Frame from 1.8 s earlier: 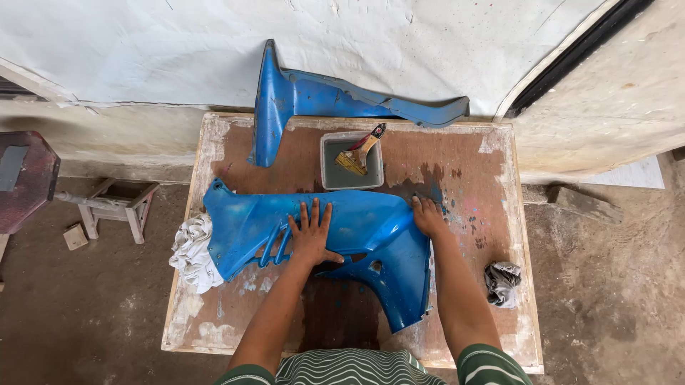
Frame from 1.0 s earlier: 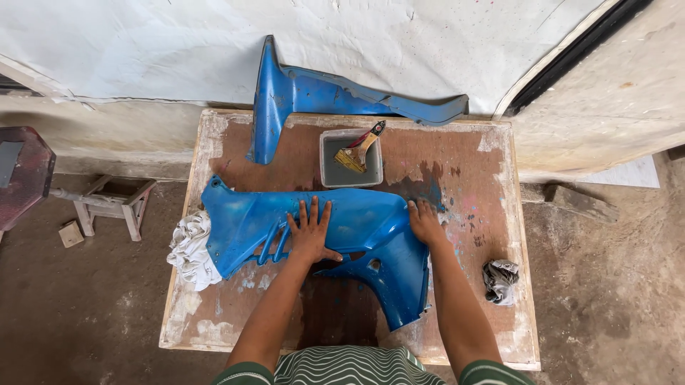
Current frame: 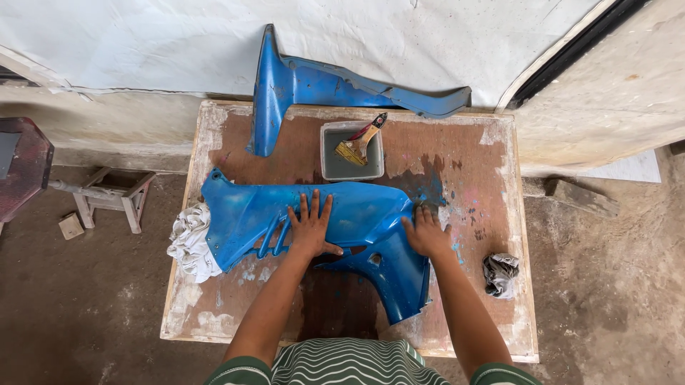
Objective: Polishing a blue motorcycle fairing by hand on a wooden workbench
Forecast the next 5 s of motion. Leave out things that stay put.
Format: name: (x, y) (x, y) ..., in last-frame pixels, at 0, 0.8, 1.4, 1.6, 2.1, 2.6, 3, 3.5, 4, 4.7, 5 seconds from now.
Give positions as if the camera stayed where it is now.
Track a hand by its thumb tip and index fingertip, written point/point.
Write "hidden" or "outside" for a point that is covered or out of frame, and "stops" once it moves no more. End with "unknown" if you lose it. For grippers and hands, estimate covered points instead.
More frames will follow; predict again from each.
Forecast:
dark gray sanding pad: (425, 213) (426, 208) (423, 209) (425, 196) (423, 214) (426, 202) (426, 208) (422, 217) (427, 200) (427, 197) (422, 219)
right hand: (402, 216)/(418, 208) (407, 207)/(423, 203) (412, 207)/(419, 206) (415, 187)/(421, 190) (410, 212)/(419, 212) (415, 201)/(423, 201) (409, 209)/(423, 204) (405, 224)/(414, 214) (416, 199)/(423, 195) (420, 205)/(424, 194) (408, 236)/(415, 218)

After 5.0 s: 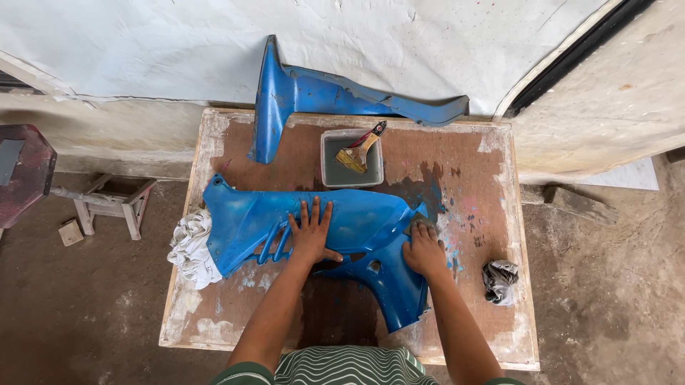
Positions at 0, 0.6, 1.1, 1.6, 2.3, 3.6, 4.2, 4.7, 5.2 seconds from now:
dark gray sanding pad: (421, 226) (423, 211) (423, 204) (421, 222) (404, 245) (415, 253) (422, 218) (422, 214) (418, 227)
right hand: (406, 243)/(413, 224) (409, 213)/(419, 205) (419, 211)/(421, 201) (405, 229)/(415, 217) (381, 268)/(392, 242) (386, 272)/(402, 250) (407, 236)/(416, 214) (409, 226)/(417, 208) (407, 245)/(415, 227)

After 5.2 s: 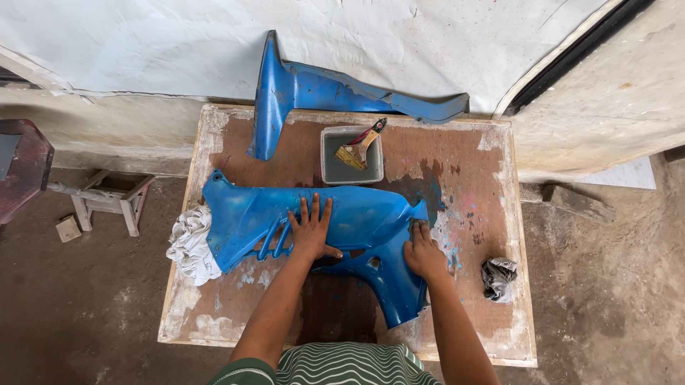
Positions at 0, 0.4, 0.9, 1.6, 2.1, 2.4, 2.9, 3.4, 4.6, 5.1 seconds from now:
dark gray sanding pad: (418, 225) (426, 201) (426, 206) (421, 215) (424, 218) (425, 210) (418, 221) (420, 203) (419, 224) (395, 251)
right hand: (407, 243)/(415, 225) (422, 206)/(423, 197) (416, 214)/(423, 202) (409, 225)/(416, 209) (412, 233)/(419, 214) (416, 221)/(423, 204) (403, 233)/(412, 218) (405, 201)/(420, 197) (380, 243)/(413, 218) (363, 291)/(388, 249)

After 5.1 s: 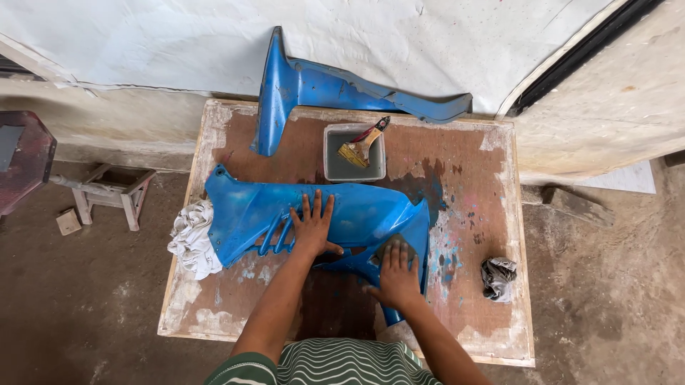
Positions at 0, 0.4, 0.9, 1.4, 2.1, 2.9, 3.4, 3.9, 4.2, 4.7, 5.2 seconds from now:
dark gray sanding pad: (395, 250) (397, 254) (411, 237) (426, 196) (428, 198) (428, 197) (419, 211) (398, 237) (427, 197) (407, 230) (421, 218)
right hand: (362, 289)/(388, 248) (380, 301)/(390, 250) (384, 266)/(405, 236) (397, 193)/(424, 190) (394, 200)/(423, 193) (400, 195)/(423, 191) (389, 209)/(413, 206) (364, 250)/(391, 235) (400, 194)/(423, 191) (374, 240)/(403, 226) (386, 227)/(416, 219)

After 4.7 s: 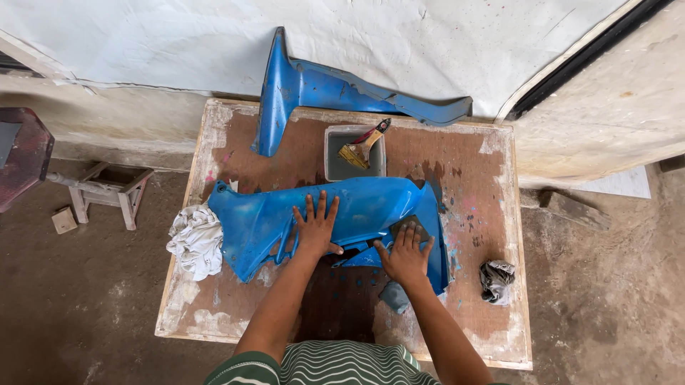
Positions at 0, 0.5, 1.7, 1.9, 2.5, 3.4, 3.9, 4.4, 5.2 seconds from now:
dark gray sanding pad: (408, 231) (422, 220) (428, 202) (431, 194) (431, 194) (423, 206) (423, 200) (406, 232) (409, 236)
right hand: (375, 241)/(404, 227) (387, 228)/(417, 220) (406, 212)/(421, 197) (411, 207)/(424, 193) (411, 205)/(423, 192) (404, 218)/(417, 201) (404, 210)/(419, 197) (379, 246)/(401, 232) (382, 248)/(405, 236)

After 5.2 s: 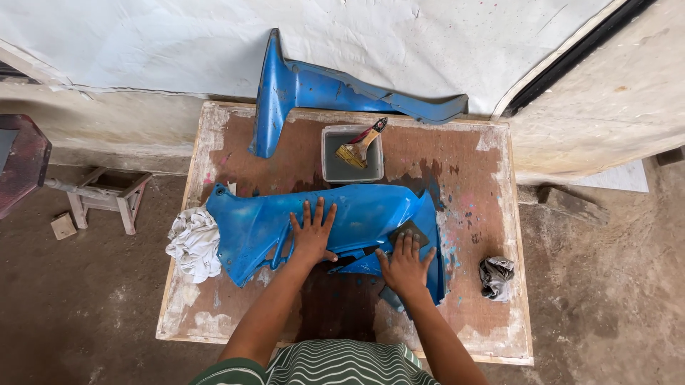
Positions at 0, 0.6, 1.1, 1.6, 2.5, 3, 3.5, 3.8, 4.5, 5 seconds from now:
dark gray sanding pad: (407, 235) (405, 244) (423, 212) (423, 214) (424, 212) (423, 213) (407, 234) (426, 207) (426, 208) (409, 226)
right hand: (380, 248)/(403, 235) (374, 264)/(396, 247) (395, 218)/(417, 210) (389, 218)/(416, 213) (394, 209)/(418, 208) (392, 214)/(417, 210) (376, 243)/(400, 231) (397, 205)/(421, 204) (400, 204)/(420, 205) (380, 231)/(402, 223)

